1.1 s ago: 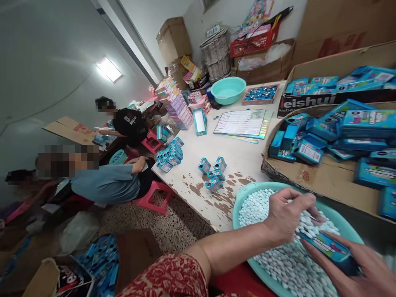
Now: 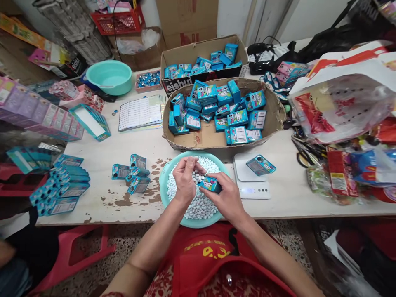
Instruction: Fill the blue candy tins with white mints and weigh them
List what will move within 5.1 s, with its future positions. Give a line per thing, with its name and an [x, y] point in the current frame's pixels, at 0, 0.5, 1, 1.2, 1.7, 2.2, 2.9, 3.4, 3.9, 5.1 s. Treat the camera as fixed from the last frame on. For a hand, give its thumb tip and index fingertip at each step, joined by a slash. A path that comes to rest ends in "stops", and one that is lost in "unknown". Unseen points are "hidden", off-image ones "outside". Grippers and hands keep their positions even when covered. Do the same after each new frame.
blue candy tin: [209, 184] [212, 183] [219, 186] [225, 186] [219, 188] [210, 185] [211, 184] [211, 183] [210, 182] [255, 167]
blue candy tin: [260, 165] [260, 165] [260, 165] [260, 165] [260, 165] [260, 165] [260, 165] [260, 165] [260, 165] [191, 134]
left hand: [193, 155]/[198, 161] [197, 155]/[203, 161] [204, 166]/[203, 163] [211, 174]/[207, 170] [196, 162]/[195, 168] [196, 158]/[196, 164] [203, 157]/[199, 161] [202, 156]/[198, 161] [203, 156]/[199, 161] [183, 144]/[181, 143]
right hand: [202, 186]/[206, 177] [205, 186]/[207, 177] [216, 190]/[221, 180] [220, 190]/[225, 180] [215, 192]/[219, 182] [205, 189]/[208, 179] [206, 188]/[209, 179] [206, 188]/[208, 177] [203, 186]/[206, 177] [255, 169]/[260, 166]

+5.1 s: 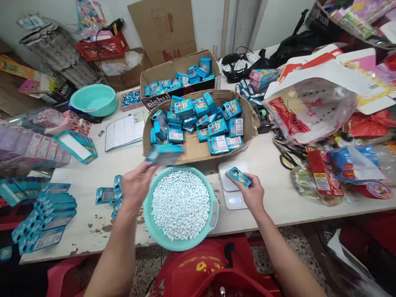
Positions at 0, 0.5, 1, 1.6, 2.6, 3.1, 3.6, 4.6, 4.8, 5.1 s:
blue candy tin: [165, 154] [133, 177] stops
blue candy tin: [218, 144] [218, 144] [216, 137] [207, 201] [184, 189] [199, 185] [187, 203] [189, 199] stops
left hand: [157, 166]/[156, 164] [132, 178]/[130, 182] [179, 188]/[177, 184] [180, 184]/[179, 186] [178, 183]/[182, 181] [177, 186]/[177, 188] [165, 181]/[165, 184] [164, 174]/[170, 180] stops
right hand: [237, 180]/[243, 175] [212, 140]/[222, 134] [216, 136]/[218, 129] [201, 206]/[201, 182] [180, 196]/[185, 181] [197, 191]/[201, 180] [184, 208]/[185, 197] [186, 203]/[188, 193] stops

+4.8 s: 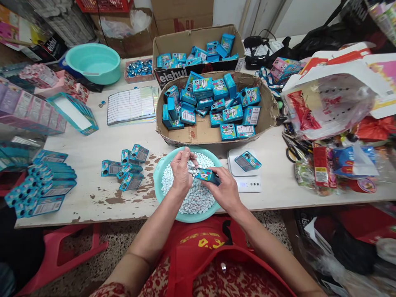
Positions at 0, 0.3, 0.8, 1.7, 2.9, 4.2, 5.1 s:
blue candy tin: [207, 176] [206, 176] [206, 178] [224, 179] [208, 182] [215, 180] [216, 183]
left hand: [189, 148]/[192, 158] [192, 149]/[192, 157] [193, 152]/[196, 156] [201, 170]/[199, 173] [192, 152]/[192, 158] [211, 171]/[211, 173] [205, 175]/[207, 173]
right hand: [203, 181]/[206, 172] [203, 180]/[206, 172] [203, 180]/[205, 171] [225, 185]/[229, 176] [207, 186]/[209, 177] [211, 184]/[213, 175] [213, 186]/[216, 177]

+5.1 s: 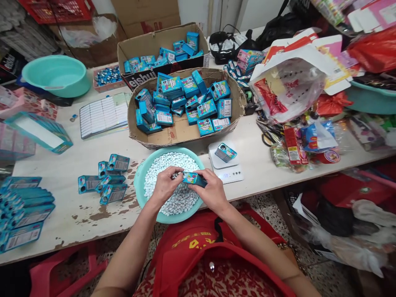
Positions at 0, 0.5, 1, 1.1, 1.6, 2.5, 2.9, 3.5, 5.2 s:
blue candy tin: [225, 153] [225, 153] [224, 151] [217, 147] [209, 174] [188, 179] [196, 178] [254, 181] [263, 186]
blue candy tin: [193, 179] [192, 178] [252, 164] [243, 157] [230, 150] stops
left hand: [182, 174]/[184, 171] [177, 157]/[178, 161] [219, 152]/[218, 153] [212, 151]/[212, 151] [203, 177]/[205, 175] [176, 160]/[184, 168] [182, 165]/[185, 167] [219, 148]/[221, 149] [162, 160]/[163, 166]
right hand: [190, 183]/[192, 174] [197, 185]/[201, 173] [251, 168]/[261, 165] [243, 160]/[251, 157] [209, 182]/[213, 167] [186, 184]/[187, 174] [194, 183]/[196, 174] [248, 183]/[252, 177] [259, 186]/[263, 180]

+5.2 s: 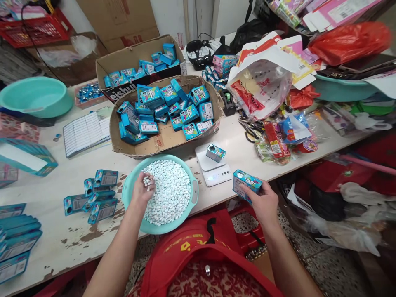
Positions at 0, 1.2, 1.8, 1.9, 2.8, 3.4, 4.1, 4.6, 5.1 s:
blue candy tin: [247, 184] [257, 184] [256, 185] [255, 185] [254, 186] [254, 171] [250, 164] stops
blue candy tin: [216, 153] [216, 153] [216, 153] [216, 153] [216, 153] [213, 153] [205, 180] [189, 186] [196, 180]
left hand: [149, 170]/[150, 176] [208, 148]/[209, 145] [209, 143]/[206, 145] [201, 146]/[196, 152] [204, 155]/[198, 159] [209, 155]/[208, 156] [184, 171]/[187, 176] [167, 165]/[180, 175] [176, 175]/[178, 174]
right hand: [242, 184]/[248, 178] [254, 182]/[257, 179] [253, 184]/[256, 181] [252, 185]/[256, 182] [250, 187]/[254, 183] [251, 172]/[257, 169] [204, 187]/[207, 178] [188, 192]/[189, 181] [199, 185]/[201, 175]

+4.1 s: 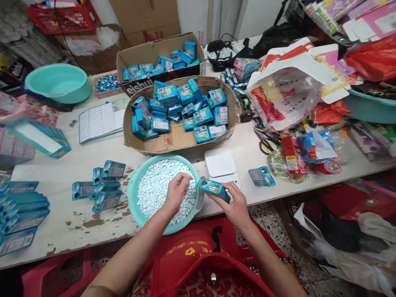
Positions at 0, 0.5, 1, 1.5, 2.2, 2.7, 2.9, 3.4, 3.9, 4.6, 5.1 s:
blue candy tin: [213, 188] [195, 192] [204, 186] [225, 160] stops
blue candy tin: [202, 116] [202, 116] [202, 116] [203, 115] [184, 142] [184, 190] [189, 200] [182, 189] [176, 189] stops
left hand: [193, 176]/[194, 181] [176, 166]/[187, 178] [183, 177]/[185, 177] [206, 124]/[203, 108] [182, 138]/[180, 137] [154, 187]/[150, 178] [162, 179]/[161, 175] [157, 173]/[158, 176] [146, 170]/[149, 176] [151, 163]/[152, 167] [151, 163]/[155, 165]
right hand: [212, 195]/[215, 186] [195, 198]/[197, 187] [207, 193]/[210, 182] [224, 163]/[227, 159] [207, 176]/[214, 163] [184, 201]/[193, 190] [186, 206]/[192, 198] [175, 196]/[179, 185] [167, 195]/[169, 185] [167, 193]/[169, 182] [169, 192]/[171, 182]

